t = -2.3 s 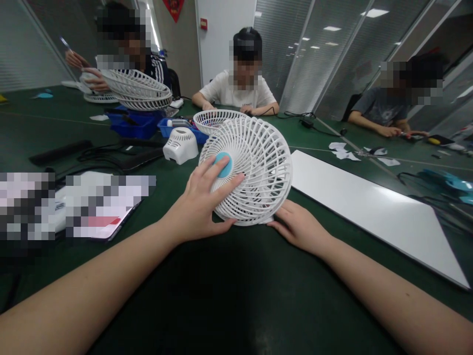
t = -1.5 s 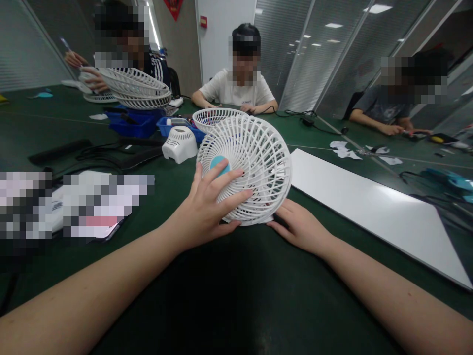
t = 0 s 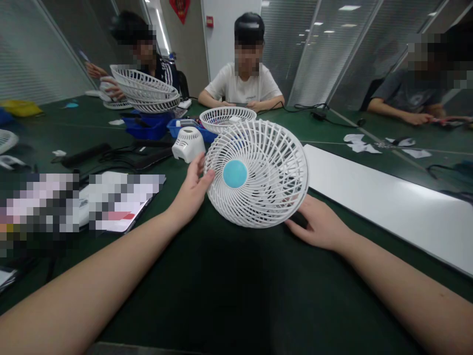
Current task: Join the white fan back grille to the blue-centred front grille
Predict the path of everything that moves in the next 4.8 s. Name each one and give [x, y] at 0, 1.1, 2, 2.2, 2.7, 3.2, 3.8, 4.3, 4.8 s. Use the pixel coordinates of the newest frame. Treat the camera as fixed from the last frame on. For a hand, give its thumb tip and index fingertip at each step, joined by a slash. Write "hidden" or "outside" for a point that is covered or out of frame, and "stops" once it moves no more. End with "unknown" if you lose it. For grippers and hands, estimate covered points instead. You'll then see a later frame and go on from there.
left hand: [213, 170]/[208, 150] [215, 168]/[220, 158] [212, 167]/[216, 156] [211, 167]/[215, 156] [217, 175]/[213, 155] [218, 177]/[209, 153] [253, 226]/[267, 188] [237, 220]/[264, 201] [252, 223]/[265, 181]
right hand: [287, 219]/[275, 208] [287, 216]/[304, 177] [289, 219]/[301, 187] [289, 220]/[299, 190] [290, 220]/[300, 192] [291, 220]/[305, 193] [288, 215]/[298, 177] [289, 213]/[294, 179] [287, 212]/[294, 179]

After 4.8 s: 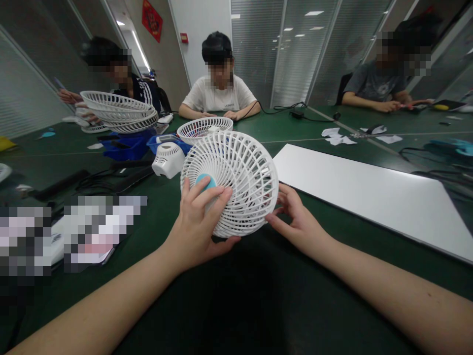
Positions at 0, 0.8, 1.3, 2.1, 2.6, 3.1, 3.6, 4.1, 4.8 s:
left hand: [233, 234]/[232, 192] [232, 238]/[229, 197] [230, 232]/[231, 194] [229, 236]/[232, 201] [231, 234]/[239, 210] stops
right hand: [264, 218]/[268, 184] [264, 216]/[259, 190] stops

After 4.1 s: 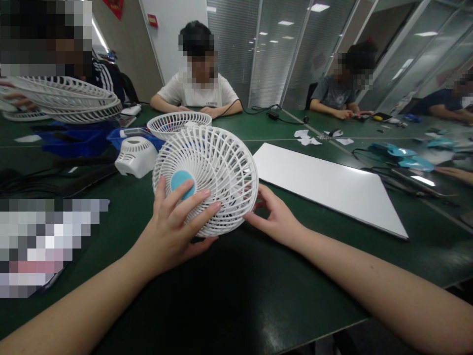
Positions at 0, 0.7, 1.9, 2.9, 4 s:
left hand: [210, 229]/[220, 208] [211, 229]/[221, 207] [170, 188]/[156, 162] unknown
right hand: [241, 215]/[240, 187] [241, 215]/[241, 189] [241, 215]/[241, 188] [237, 230]/[234, 196] [222, 212]/[215, 186]

